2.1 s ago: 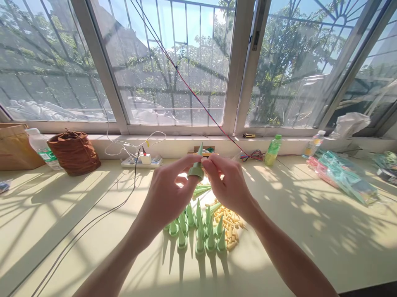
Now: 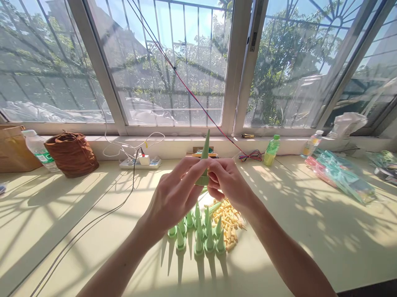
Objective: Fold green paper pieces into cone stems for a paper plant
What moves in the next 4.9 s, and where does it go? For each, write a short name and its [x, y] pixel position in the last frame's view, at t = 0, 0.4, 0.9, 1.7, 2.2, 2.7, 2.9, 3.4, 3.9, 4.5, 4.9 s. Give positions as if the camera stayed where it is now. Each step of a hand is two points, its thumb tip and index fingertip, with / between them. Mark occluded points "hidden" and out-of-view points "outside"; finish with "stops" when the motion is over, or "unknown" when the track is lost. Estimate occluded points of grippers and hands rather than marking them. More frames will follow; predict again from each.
green plastic cone: [205, 158] [207, 158] [208, 157] [202, 166] [198, 170] [199, 174] [202, 177] [202, 179] [203, 180] stops
left hand: [196, 178]/[216, 165] [198, 179]/[216, 166] [200, 176]/[212, 156] [198, 162]/[198, 160] [196, 161]/[197, 158] [198, 163]/[199, 157] [198, 164]/[198, 158] [203, 170]/[199, 159] [204, 176]/[203, 157] [203, 178]/[208, 162] [203, 176]/[212, 161]
right hand: [203, 157]/[221, 178] [202, 162]/[223, 176] [207, 154]/[220, 175] [207, 157]/[211, 177] [204, 160]/[211, 178] [204, 160]/[216, 178] [204, 160]/[215, 178] [203, 158]/[212, 179] [202, 158]/[210, 180] [204, 158]/[209, 180] [205, 156]/[217, 179]

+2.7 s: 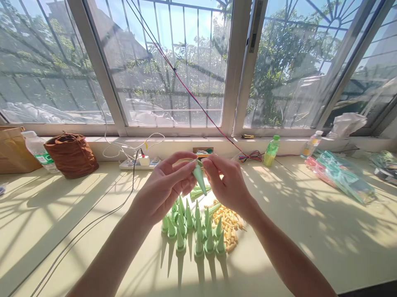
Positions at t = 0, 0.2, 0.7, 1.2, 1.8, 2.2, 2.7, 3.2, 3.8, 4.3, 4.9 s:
green plastic cone: [199, 175] [202, 178] [202, 180] [203, 180] [205, 179] [204, 178] [205, 176] [204, 175] [202, 167] [193, 169] [199, 172]
left hand: [198, 163]/[199, 158] [198, 165]/[198, 159] [203, 171]/[199, 159] [204, 176]/[203, 157] [202, 179]/[208, 163] [203, 177]/[211, 162] [204, 175]/[214, 163] [203, 173]/[210, 160] [191, 155]/[191, 158] [193, 155]/[195, 196] [202, 166]/[203, 185]
right hand: [204, 161]/[216, 179] [204, 160]/[215, 179] [203, 159]/[212, 179] [202, 159]/[210, 181] [204, 159]/[209, 181] [205, 157]/[216, 180] [206, 156]/[217, 179] [206, 156]/[215, 179] [207, 153]/[216, 176] [203, 160]/[217, 177] [204, 160]/[214, 179]

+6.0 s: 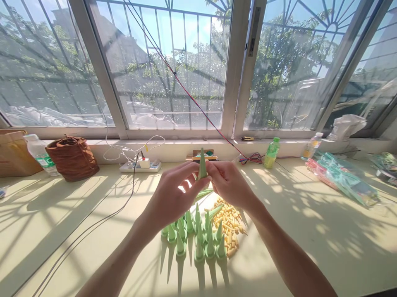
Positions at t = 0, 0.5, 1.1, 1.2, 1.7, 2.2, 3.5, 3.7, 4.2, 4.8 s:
green plastic cone: [202, 167] [206, 170] [208, 178] [207, 180] [205, 184] [205, 179] [201, 178] [199, 174] [197, 169] [205, 169]
left hand: [208, 179]/[211, 175] [209, 178]/[213, 169] [209, 176]/[208, 175] [208, 178]/[206, 172] [208, 184]/[202, 171] [208, 183]/[205, 166] [202, 169]/[205, 198] [207, 181]/[209, 195] [207, 183]/[210, 185] [206, 177]/[205, 166]
right hand: [204, 162]/[214, 184] [209, 158]/[218, 180] [206, 162]/[213, 181] [206, 163]/[213, 182] [203, 164]/[215, 184] [204, 162]/[217, 183] [206, 163]/[212, 185] [204, 164]/[216, 185] [202, 166]/[215, 186] [209, 158]/[221, 179]

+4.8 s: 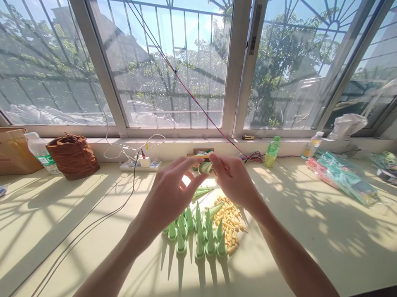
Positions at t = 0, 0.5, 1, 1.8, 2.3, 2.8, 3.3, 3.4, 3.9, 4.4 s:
green plastic cone: [205, 167] [204, 174] [197, 170] [205, 175] [209, 165] [199, 175] [194, 162] [195, 160] [200, 159] [198, 154]
left hand: [207, 174]/[206, 163] [203, 173]/[207, 184] [201, 169]/[204, 163] [211, 177]/[205, 171] [205, 175]/[211, 161] [191, 156]/[203, 184] [204, 173]/[202, 175] [204, 172]/[205, 168] [206, 171]/[211, 162] [199, 164]/[204, 160]
right hand: [210, 155]/[221, 176] [207, 161]/[213, 176] [205, 166]/[207, 166] [213, 155]/[216, 175] [212, 153]/[220, 178] [203, 163]/[215, 181] [201, 165]/[207, 180] [201, 163]/[209, 179] [203, 161]/[211, 180] [193, 175]/[201, 179]

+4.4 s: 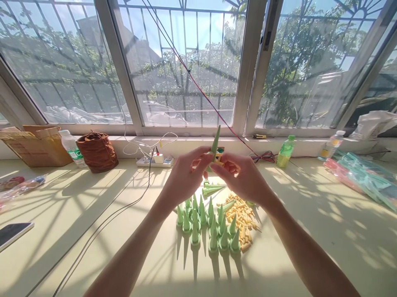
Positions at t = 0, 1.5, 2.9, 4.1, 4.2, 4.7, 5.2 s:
green plastic cone: [215, 148] [189, 142] [213, 151] [210, 151] [211, 151] [197, 148] [188, 144]
small yellow plastic valve: [219, 158] [196, 148] hidden hidden hidden hidden [195, 151]
small yellow plastic cap: hidden hidden hidden hidden hidden [220, 168] [209, 150]
left hand: [216, 157]/[220, 154] [197, 147]/[195, 148] [218, 163]/[215, 157] [217, 163]/[211, 159] [217, 163]/[211, 158] [205, 158]/[202, 155] [196, 152]/[194, 149]
right hand: [210, 167]/[217, 173] [217, 162]/[226, 172] [240, 203]/[234, 199] [235, 203]/[232, 204] [236, 201]/[232, 201] [222, 173]/[219, 173] [213, 154]/[208, 153]

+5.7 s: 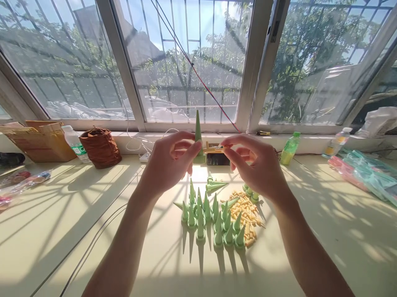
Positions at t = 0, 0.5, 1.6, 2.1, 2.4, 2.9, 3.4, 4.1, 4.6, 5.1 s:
green plastic cone: [198, 137] [209, 138] [213, 137] [217, 139] [214, 138] [217, 140] [213, 139] [215, 140] stops
small yellow plastic valve: [206, 146] [217, 147] [221, 150] stops
small yellow plastic cap: [220, 146] [225, 149] [227, 150] [229, 153] [226, 152] [227, 150] [225, 149] hidden hidden hidden
left hand: [206, 146]/[202, 143] [215, 147]/[213, 144] [220, 151]/[218, 143] [223, 155]/[220, 145] [221, 153]/[219, 144] [224, 153]/[222, 146] [220, 152]/[218, 145] [225, 153]/[220, 146] [221, 152]/[218, 145] [224, 154]/[219, 148]
right hand: [226, 149]/[221, 147] [228, 152]/[226, 148] [228, 153]/[226, 151] [230, 148]/[237, 169] [227, 156]/[226, 151] [228, 147]/[237, 166] [228, 152]/[226, 153] [227, 148]/[233, 164] [225, 152]/[226, 155] [224, 152]/[227, 159]

